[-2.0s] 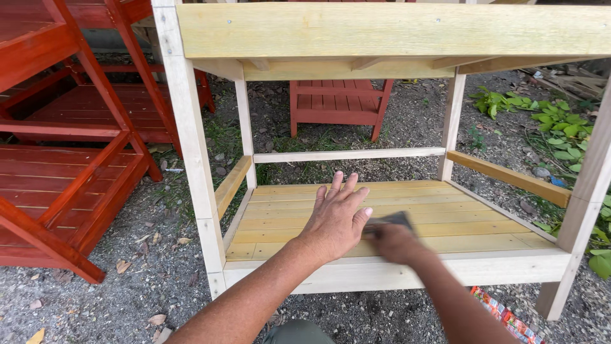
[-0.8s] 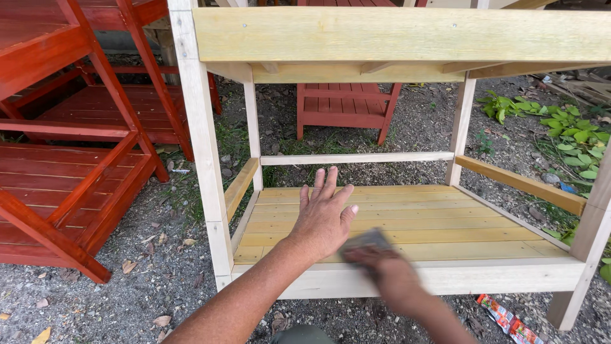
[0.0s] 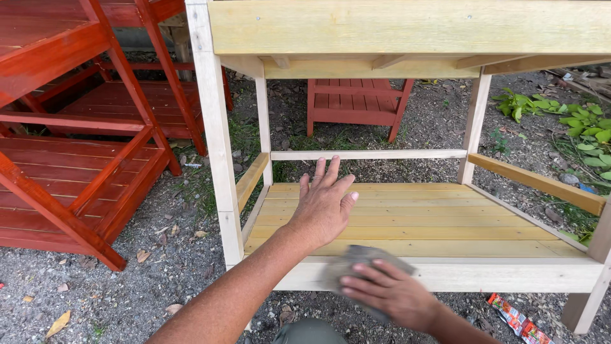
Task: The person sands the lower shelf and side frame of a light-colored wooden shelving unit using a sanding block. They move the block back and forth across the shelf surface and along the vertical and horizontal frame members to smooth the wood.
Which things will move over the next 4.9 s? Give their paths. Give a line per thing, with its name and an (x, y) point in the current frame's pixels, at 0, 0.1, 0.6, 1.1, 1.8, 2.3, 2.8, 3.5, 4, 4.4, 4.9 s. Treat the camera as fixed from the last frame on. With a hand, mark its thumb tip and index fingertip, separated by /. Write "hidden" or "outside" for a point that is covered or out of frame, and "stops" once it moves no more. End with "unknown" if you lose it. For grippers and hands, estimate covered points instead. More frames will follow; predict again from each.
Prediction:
gray sandpaper sheet: (368, 272) (389, 277) (333, 282) (368, 281) (475, 264) (457, 263) (465, 267) (340, 209) (233, 169) (229, 116) (232, 139)
left hand: (354, 196)/(350, 180) (351, 196)/(348, 180) (351, 200)/(347, 184) (379, 208)/(374, 192) (400, 210)/(393, 195) (390, 212)/(384, 197) (369, 206)/(363, 191) (350, 239)/(341, 170) (247, 192)/(252, 155) (241, 149)/(244, 107) (245, 166)/(240, 128)
right hand: (378, 303)/(342, 288) (397, 306)/(366, 289) (345, 309)/(316, 295) (364, 308)/(348, 288) (447, 284)/(457, 260) (436, 287)/(433, 262) (459, 286)/(466, 261) (333, 209)/(328, 199) (336, 168)/(327, 163) (325, 171)/(314, 163) (320, 173)/(311, 162)

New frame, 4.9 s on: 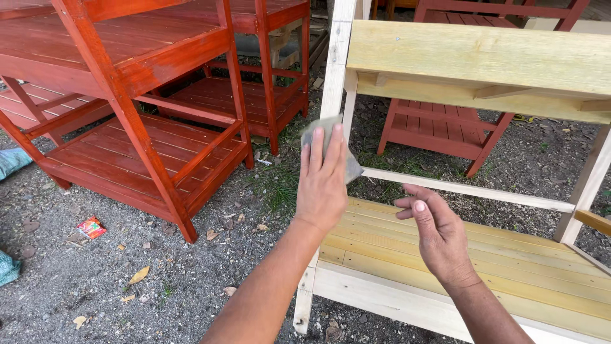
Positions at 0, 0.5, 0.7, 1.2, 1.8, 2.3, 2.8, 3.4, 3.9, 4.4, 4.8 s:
gray sandpaper sheet: (329, 151) (331, 173) (331, 165) (338, 136) (334, 120) (330, 134) (327, 180) (323, 217) (320, 238) (320, 216) (325, 197)
left hand: (335, 178)/(340, 141) (335, 201)/(342, 162) (340, 199)/(341, 157) (344, 165)/(341, 127) (344, 149)/(344, 109) (341, 164)/(345, 126) (334, 204)/(340, 167) (326, 236)/(336, 201) (325, 253)/(333, 223) (331, 235)/(333, 200) (330, 224)/(336, 189)
right hand: (417, 201)/(405, 188) (394, 218)/(380, 213) (392, 220)/(380, 210) (408, 223)/(384, 231) (402, 226)/(378, 238) stops

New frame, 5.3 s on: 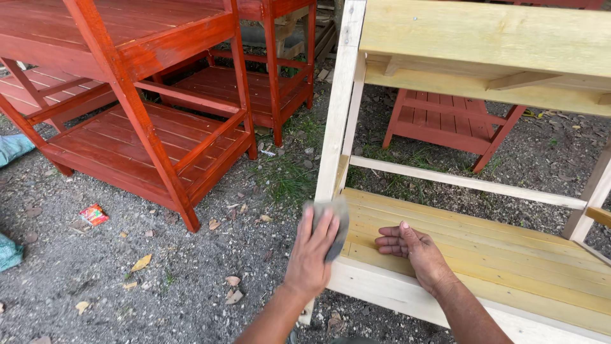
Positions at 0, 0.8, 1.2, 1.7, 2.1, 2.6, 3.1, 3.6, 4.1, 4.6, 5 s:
gray sandpaper sheet: (326, 227) (315, 275) (318, 256) (320, 259) (326, 280) (309, 280) (290, 283) (299, 291) (302, 292) (301, 298) (302, 278)
left hand: (327, 252)/(334, 219) (323, 293)/(324, 266) (321, 289)/(326, 251) (335, 291)/(338, 255) (339, 306)/(354, 274) (313, 302)/(338, 276) (299, 307)/(322, 278) (302, 313)/(328, 285) (308, 319)/(325, 284) (310, 325)/(323, 285) (315, 304)/(323, 266)

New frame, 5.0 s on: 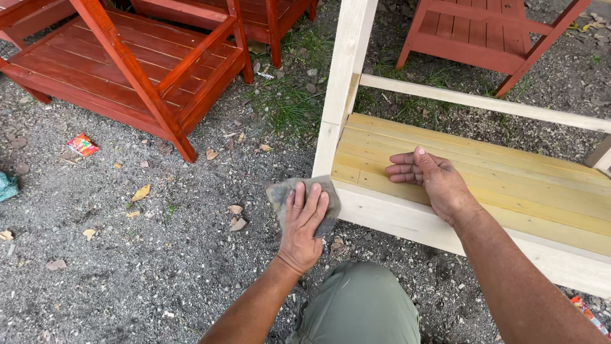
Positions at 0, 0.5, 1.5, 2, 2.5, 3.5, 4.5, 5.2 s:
gray sandpaper sheet: (304, 204) (305, 212) (322, 211) (306, 203) (308, 204) (313, 181) (322, 166) (323, 158)
left hand: (317, 228)/(326, 192) (316, 229)/(339, 205) (325, 230)/(353, 203) (316, 232)/(331, 196) (318, 234)/(333, 198) (325, 210)/(335, 174) (322, 182)/(317, 154) (324, 178)/(318, 148)

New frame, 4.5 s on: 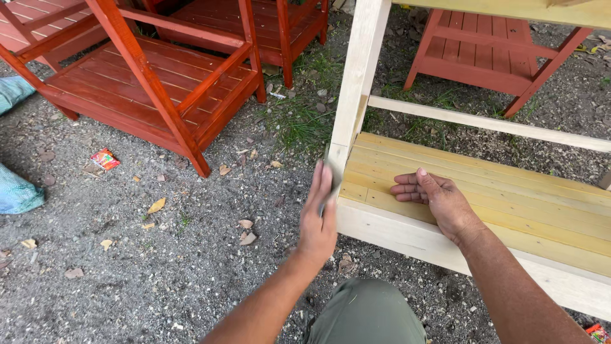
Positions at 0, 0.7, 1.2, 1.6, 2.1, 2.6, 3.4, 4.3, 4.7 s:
gray sandpaper sheet: (329, 184) (331, 177) (354, 98) (357, 115) (357, 96) (357, 90) (375, 3) (342, 94) (350, 102)
left hand: (329, 201)/(325, 172) (331, 197)/(326, 167) (352, 137)/(349, 100) (357, 140)/(361, 101) (360, 125)/(361, 84) (362, 117)/(360, 75) (369, 20)/outside (332, 84)/(346, 94) (343, 100)/(341, 86)
right hand: (422, 168)/(399, 181) (421, 167)/(399, 180) (419, 169)/(396, 182) (416, 170)/(394, 182) (414, 171)/(392, 184) (407, 176)/(388, 187) (406, 180)/(388, 191) stops

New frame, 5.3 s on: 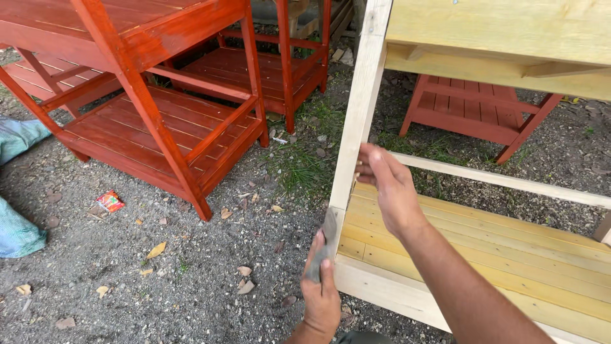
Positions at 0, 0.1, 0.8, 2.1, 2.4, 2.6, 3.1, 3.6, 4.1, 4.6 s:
gray sandpaper sheet: (323, 246) (323, 219) (316, 229) (317, 293) (320, 291) (320, 288) (333, 214) (340, 196) (354, 102) (368, 31)
left hand: (326, 253)/(323, 231) (331, 232)/(331, 216) (317, 231)/(327, 231) (309, 271)/(310, 282) (311, 268)/(317, 271) (309, 268)/(315, 276) (345, 247)/(346, 213) (353, 224)/(358, 186) (366, 141)/(375, 91) (385, 72)/(390, 10)
right hand: (376, 153)/(357, 145) (361, 131)/(352, 121) (351, 128)/(354, 110) (354, 137)/(355, 126) (352, 138)/(353, 127) (352, 138)/(352, 127) (350, 140)/(347, 138) (381, 120)/(351, 140) (422, 66)/(382, 75) (449, 37)/(422, 33)

